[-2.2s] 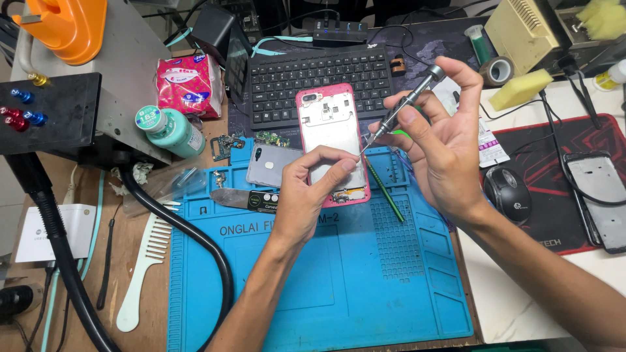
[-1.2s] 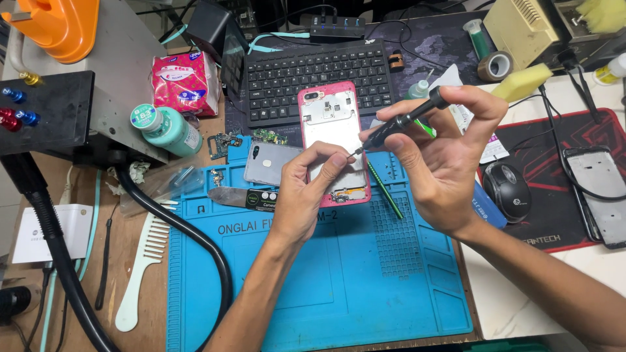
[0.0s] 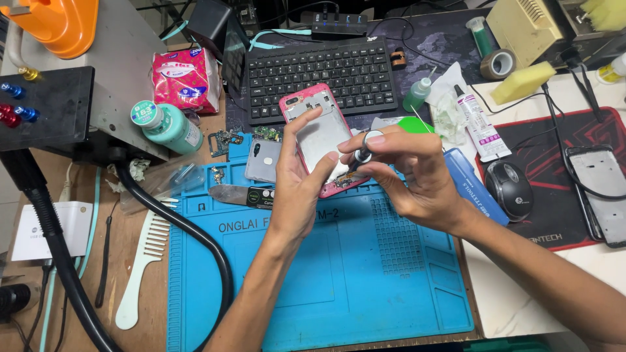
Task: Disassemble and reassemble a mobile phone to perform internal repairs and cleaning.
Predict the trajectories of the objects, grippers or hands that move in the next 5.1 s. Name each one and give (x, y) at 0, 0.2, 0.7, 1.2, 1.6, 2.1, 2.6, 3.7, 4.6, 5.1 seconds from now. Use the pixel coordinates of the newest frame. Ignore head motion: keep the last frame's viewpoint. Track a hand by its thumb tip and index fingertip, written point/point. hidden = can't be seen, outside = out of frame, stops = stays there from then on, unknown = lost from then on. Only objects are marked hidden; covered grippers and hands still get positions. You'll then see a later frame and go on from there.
pink phone frame: (324, 140) (325, 140) (326, 144) (327, 139) (334, 143) (310, 135) (326, 136) (355, 156) (350, 150) (350, 156)
dark metal precision screwdriver: (361, 155) (360, 155) (371, 153) (399, 117) (401, 119) (380, 168) (409, 219) (440, 189) (392, 160) (387, 175)
blue rotary tool with thin metal rod: (471, 186) (471, 186) (471, 186) (471, 186) (471, 186) (471, 186) (471, 186) (471, 186) (471, 186) (479, 158)
left hand: (335, 152)/(320, 111) (337, 151)/(320, 113) (339, 156)/(325, 117) (336, 152)/(349, 148) (353, 158)/(351, 159) (327, 143)/(328, 145) (338, 149)/(348, 149) (340, 168)/(356, 186) (340, 144)/(343, 151) (345, 150)/(346, 154)
right hand: (366, 167)/(380, 146) (365, 165)/(377, 146) (350, 176)/(394, 142) (379, 125)/(434, 88) (376, 125)/(434, 89) (385, 170)/(362, 173) (395, 201)/(402, 232) (411, 145)/(407, 155) (381, 166)/(381, 150) (424, 162)/(445, 130)

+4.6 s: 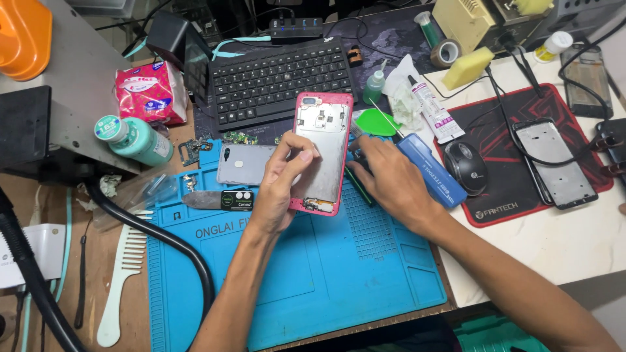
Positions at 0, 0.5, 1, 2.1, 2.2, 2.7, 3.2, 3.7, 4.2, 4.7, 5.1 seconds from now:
pink phone frame: (319, 154) (321, 159) (301, 151) (295, 145) (295, 144) (297, 145) stops
dark metal precision screwdriver: (360, 159) (357, 175) stops
blue rotary tool with thin metal rod: (430, 170) (416, 155) (416, 152) (386, 171) (386, 171) (387, 173) (386, 176) stops
left hand: (309, 149)/(313, 156) (315, 154)/(317, 158) (293, 144)/(299, 148) (289, 142)/(295, 148) stops
right hand: (355, 166)/(353, 151) (394, 158)/(410, 125) (392, 157)/(416, 128) (372, 188)/(369, 150) (372, 187)/(369, 151) (371, 189)/(368, 152) (373, 192)/(370, 155) stops

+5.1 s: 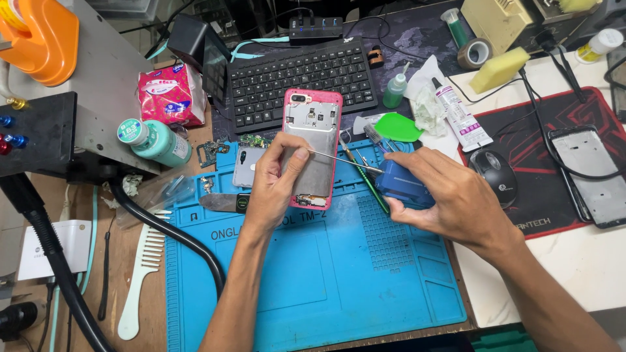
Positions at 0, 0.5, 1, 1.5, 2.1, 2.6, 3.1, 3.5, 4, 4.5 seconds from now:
pink phone frame: (310, 150) (311, 149) (330, 157) (325, 154) (326, 153) (336, 159) (356, 170) stops
dark metal precision screwdriver: (372, 178) (372, 178) (372, 178) (372, 178) (393, 158) (428, 137) (420, 163) (415, 168) (415, 166) (409, 160)
blue rotary tool with thin metal rod: (405, 185) (409, 178) (433, 150) (430, 155) (431, 178) stops
left hand: (302, 146)/(308, 150) (305, 146)/(311, 149) (326, 159)/(329, 163) (326, 154)/(327, 152) (325, 148)/(330, 152) (341, 159)/(341, 160) (360, 172)/(362, 172) stops
right hand: (387, 199)/(387, 160) (390, 193)/(391, 153) (410, 158)/(433, 132) (390, 156)/(401, 135) (378, 153)/(379, 143) (413, 143)/(416, 126) (411, 168)/(411, 153) (404, 172)/(404, 157) (406, 171)/(407, 156) (399, 164)/(403, 149)

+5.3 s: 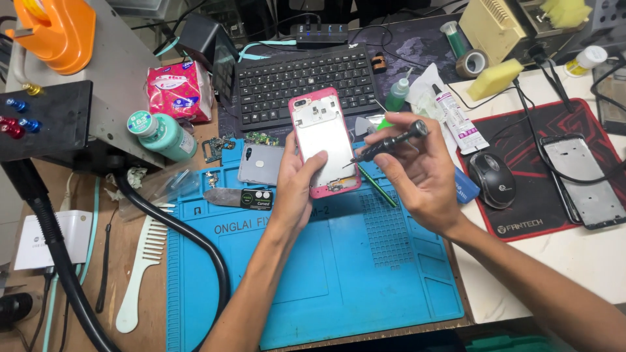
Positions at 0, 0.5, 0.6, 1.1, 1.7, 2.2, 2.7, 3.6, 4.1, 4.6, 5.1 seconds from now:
pink phone frame: (324, 143) (310, 143) (310, 143) (313, 146) (314, 147) (317, 143) (321, 142) (317, 142) (312, 138) (308, 136) (299, 133)
dark metal precision screwdriver: (386, 145) (352, 142) (352, 141) (349, 159) (349, 158) (342, 165) (335, 169) (332, 172) (339, 166) (336, 163) (326, 160)
left hand: (324, 152)/(307, 119) (314, 153)/(299, 126) (318, 156)/(300, 127) (322, 158)/(303, 131) (325, 159)/(305, 133) (315, 154)/(304, 130) (322, 156)/(306, 130) (322, 157)/(302, 133) (318, 156)/(296, 133) (315, 152)/(291, 128) (308, 148)/(281, 124)
right hand: (378, 156)/(389, 116) (352, 153)/(376, 127) (353, 150)/(377, 127) (351, 166)/(371, 146) (350, 169)/(369, 146) (343, 177)/(362, 149) (339, 177)/(354, 151) (330, 175)/(335, 165) (327, 171)/(344, 157) (333, 166)/(346, 152) (319, 172)/(333, 147)

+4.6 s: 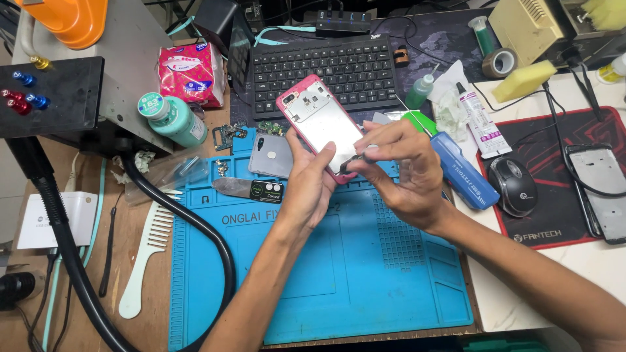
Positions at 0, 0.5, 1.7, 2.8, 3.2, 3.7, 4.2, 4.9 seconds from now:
pink phone frame: (325, 128) (315, 124) (204, 127) (390, 140) (397, 145) (396, 147) (397, 149) (355, 166)
dark metal precision screwdriver: (357, 159) (346, 155) (326, 134) (431, 140) (440, 144) (440, 143) (442, 147) (398, 142)
left hand: (331, 146)/(307, 119) (324, 141)/(297, 114) (213, 122)/(170, 121) (294, 144)/(298, 145) (300, 152)/(302, 151) (307, 140)/(310, 144) (357, 154)/(358, 157) (355, 154)/(359, 153)
right hand: (353, 162)/(369, 149) (337, 168)/(355, 143) (316, 147)/(311, 130) (403, 139)/(406, 141) (411, 140)/(413, 143) (409, 143)/(411, 147) (411, 144)/(411, 148) (365, 150)/(387, 157)

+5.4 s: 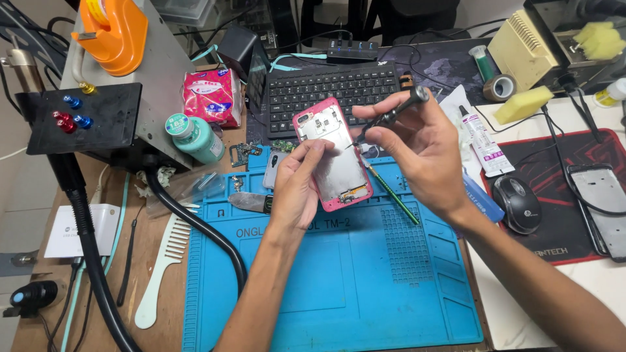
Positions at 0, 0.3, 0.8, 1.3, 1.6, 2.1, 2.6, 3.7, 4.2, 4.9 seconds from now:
pink phone frame: (333, 154) (338, 154) (339, 154) (338, 155) (328, 151) (318, 145) stops
dark metal precision screwdriver: (391, 115) (380, 124) (379, 126) (384, 121) (377, 121) (354, 144) (353, 148) (366, 156) (365, 156) (354, 161)
left hand: (320, 144)/(331, 147) (326, 143)/(337, 148) (327, 143)/(337, 149) (328, 144)/(337, 144) (322, 150)/(294, 126) (336, 159)/(304, 126) (340, 164)/(302, 121) (347, 168)/(297, 121) (336, 160)/(298, 125) (328, 159)/(292, 125)
right hand: (369, 131)/(380, 113) (363, 135)/(374, 116) (361, 136)/(370, 120) (361, 132)/(378, 115) (362, 139)/(388, 90) (355, 158)/(366, 133) (351, 163)/(365, 138) (351, 161)/(372, 148) (349, 163)/(370, 150) (352, 161)/(361, 151)

